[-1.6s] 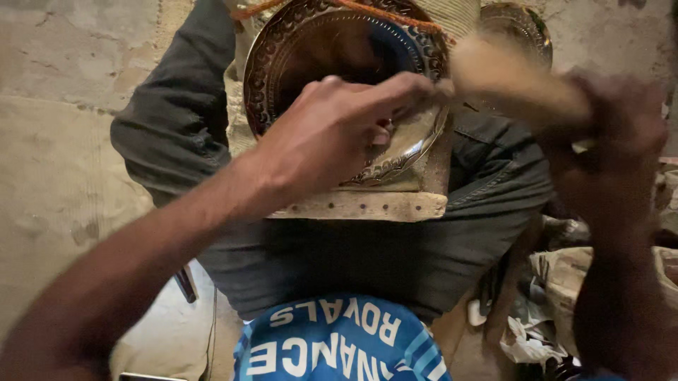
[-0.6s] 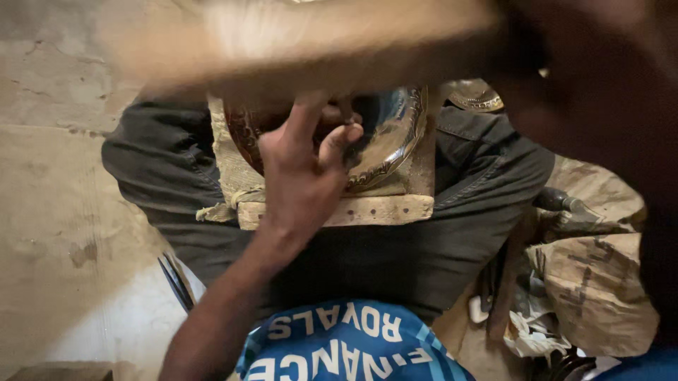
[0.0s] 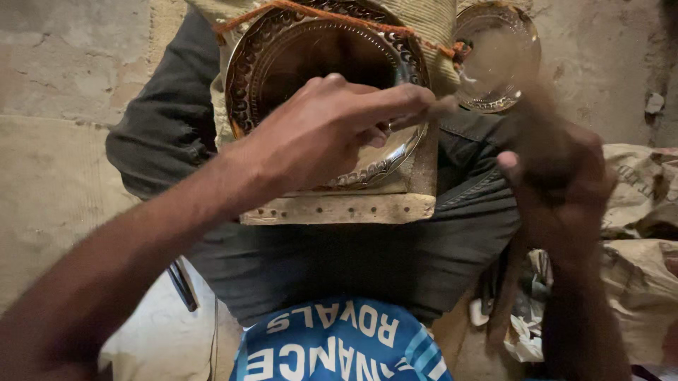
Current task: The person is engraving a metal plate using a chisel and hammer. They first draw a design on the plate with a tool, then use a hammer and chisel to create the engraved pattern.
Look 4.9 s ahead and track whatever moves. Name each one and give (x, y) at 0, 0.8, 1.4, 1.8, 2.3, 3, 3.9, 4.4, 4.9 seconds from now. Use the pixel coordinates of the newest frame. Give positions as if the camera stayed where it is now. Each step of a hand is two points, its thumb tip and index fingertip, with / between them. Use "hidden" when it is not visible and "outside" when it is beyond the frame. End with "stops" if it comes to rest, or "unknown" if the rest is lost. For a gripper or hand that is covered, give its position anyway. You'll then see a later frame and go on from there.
wooden mallet bat: (527, 111) (527, 184) (545, 78) (405, 42) (295, 23) (447, 67) (579, 111) (382, 46) (453, 37)
metal chisel punch: (420, 116) (432, 147) (391, 94) (310, 88) (316, 87) (381, 106) (417, 117) (329, 89) (257, 45)
left hand: (379, 123)/(436, 103) (384, 129)/(452, 133) (355, 112)/(404, 67) (339, 113)/(309, 81) (339, 110)/(306, 69) (349, 108)/(401, 72) (362, 117)/(435, 102) (333, 102)/(317, 57) (300, 103)/(275, 32)
right hand: (499, 163)/(541, 136) (488, 185)/(518, 181) (512, 112)/(544, 66) (519, 62)/(514, 25) (475, 53)/(474, 18) (492, 114)/(519, 87) (484, 146)/(517, 128) (506, 95)/(513, 57) (431, 83)/(464, 56)

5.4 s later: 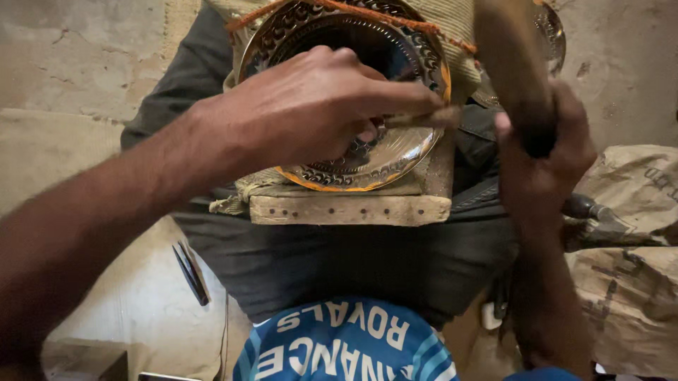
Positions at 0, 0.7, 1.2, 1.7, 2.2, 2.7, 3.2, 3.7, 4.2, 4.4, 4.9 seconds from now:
wooden mallet bat: (517, 72) (449, 53) (330, 58) (611, 64) (502, 97) (523, 118) (588, 91) (376, 46) (350, 47) (462, 41) (464, 65)
metal chisel punch: (420, 120) (352, 97) (309, 108) (383, 73) (415, 96) (426, 125) (412, 109) (329, 96) (315, 98) (354, 84) (372, 89)
left hand: (360, 119)/(430, 104) (343, 96)/(374, 62) (332, 117)/(293, 92) (359, 106)/(385, 52) (370, 106)/(423, 80) (356, 118)/(442, 110) (358, 113)/(425, 96) (335, 119)/(319, 82) (337, 116)/(306, 78) (339, 119)/(344, 57) (341, 119)/(369, 67)
right hand: (501, 120)/(543, 92) (537, 91)/(554, 48) (536, 82)/(541, 51) (543, 105)/(555, 97) (506, 146)/(524, 142) (491, 150)/(517, 138) (501, 127)/(526, 122) (505, 77)/(515, 61) (510, 78)/(522, 72) (513, 78)/(523, 76) (543, 114)/(561, 85)

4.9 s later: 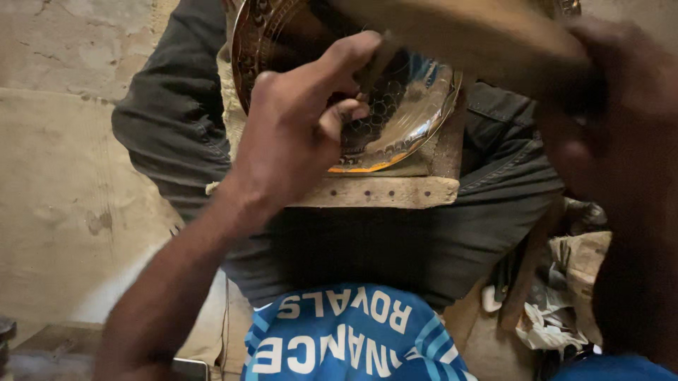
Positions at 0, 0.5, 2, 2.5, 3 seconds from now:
wooden mallet bat: (471, 40) (505, 131) (581, 11) hidden hidden
metal chisel punch: (375, 66) (429, 117) (362, 62) (300, 79) (325, 71)
left hand: (342, 99)/(373, 40) (369, 107)/(441, 103) (347, 106)/(360, 39) (336, 109)/(284, 61) (351, 101)/(315, 45)
right hand: (553, 93)/(573, 62) (495, 155)/(530, 143) (543, 46)/(553, 30) unknown

